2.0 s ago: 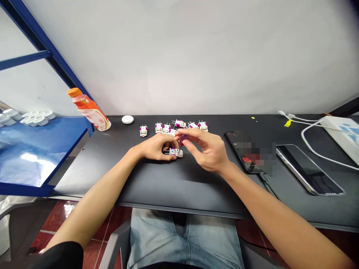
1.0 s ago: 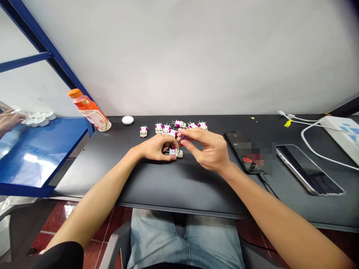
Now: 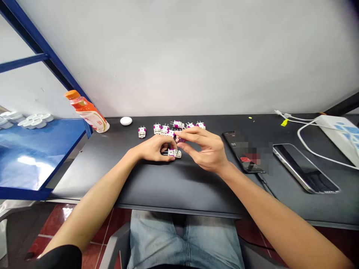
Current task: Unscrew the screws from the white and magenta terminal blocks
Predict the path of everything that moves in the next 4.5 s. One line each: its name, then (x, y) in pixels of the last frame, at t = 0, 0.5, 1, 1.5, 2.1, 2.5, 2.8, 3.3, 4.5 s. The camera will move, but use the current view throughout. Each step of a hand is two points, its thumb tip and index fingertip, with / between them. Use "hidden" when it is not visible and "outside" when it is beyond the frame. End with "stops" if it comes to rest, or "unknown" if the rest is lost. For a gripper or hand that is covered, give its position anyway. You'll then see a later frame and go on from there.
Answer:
small purple screwdriver: (181, 140) (182, 139) (184, 137) (188, 133) (189, 132) (188, 132) (187, 132) stops
white and magenta terminal block: (174, 153) (174, 153) (174, 153) (175, 153) (173, 151) (160, 141) (157, 140) (151, 136) (150, 133)
left hand: (173, 159)/(170, 152) (173, 159)/(170, 152) (176, 159)/(171, 152) (177, 152)/(175, 150) (174, 139)/(173, 138) (162, 139)/(155, 138) (158, 139)/(153, 136) (153, 137)/(152, 132) (156, 137)/(159, 130)
right hand: (179, 143)/(171, 134) (181, 141)/(171, 131) (181, 141)/(175, 130) (184, 137)/(181, 125) (187, 135)/(183, 123) (186, 135)/(182, 124) (185, 135)/(180, 124) stops

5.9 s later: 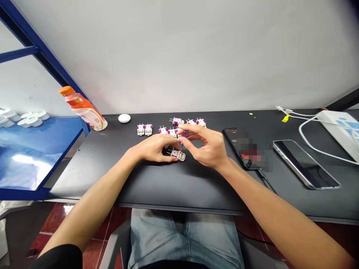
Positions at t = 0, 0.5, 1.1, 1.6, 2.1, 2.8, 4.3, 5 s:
right hand: (180, 138)/(175, 128) (180, 137)/(176, 129) (182, 139)/(171, 132) (178, 142)/(172, 138) (180, 139)/(174, 129) (180, 138)/(174, 131) (181, 137)/(174, 126) (181, 138)/(173, 125)

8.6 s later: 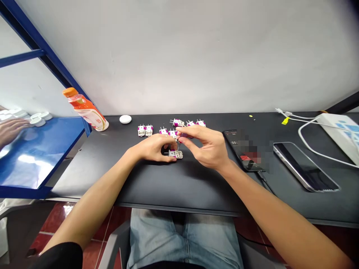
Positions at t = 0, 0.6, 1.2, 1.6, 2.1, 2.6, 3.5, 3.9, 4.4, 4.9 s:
small purple screwdriver: (181, 136) (182, 136) (182, 137) (182, 136) (183, 137) (181, 139) (186, 133) (191, 129) (188, 131) (182, 139)
left hand: (175, 160)/(173, 152) (175, 160)/(173, 152) (176, 160)/(173, 152) (175, 160)/(173, 152) (175, 160)/(173, 152) (175, 160)/(173, 152) (177, 152)/(175, 150) (174, 142)/(175, 144) (174, 144)/(172, 146) (175, 162)/(171, 152)
right hand: (181, 137)/(174, 131) (182, 139)/(173, 129) (181, 140)/(175, 131) (181, 139)/(176, 130) (184, 138)/(175, 129) (179, 143)/(173, 135) (186, 136)/(182, 126) (189, 131)/(186, 121) (186, 135)/(182, 125) (180, 142)/(173, 134)

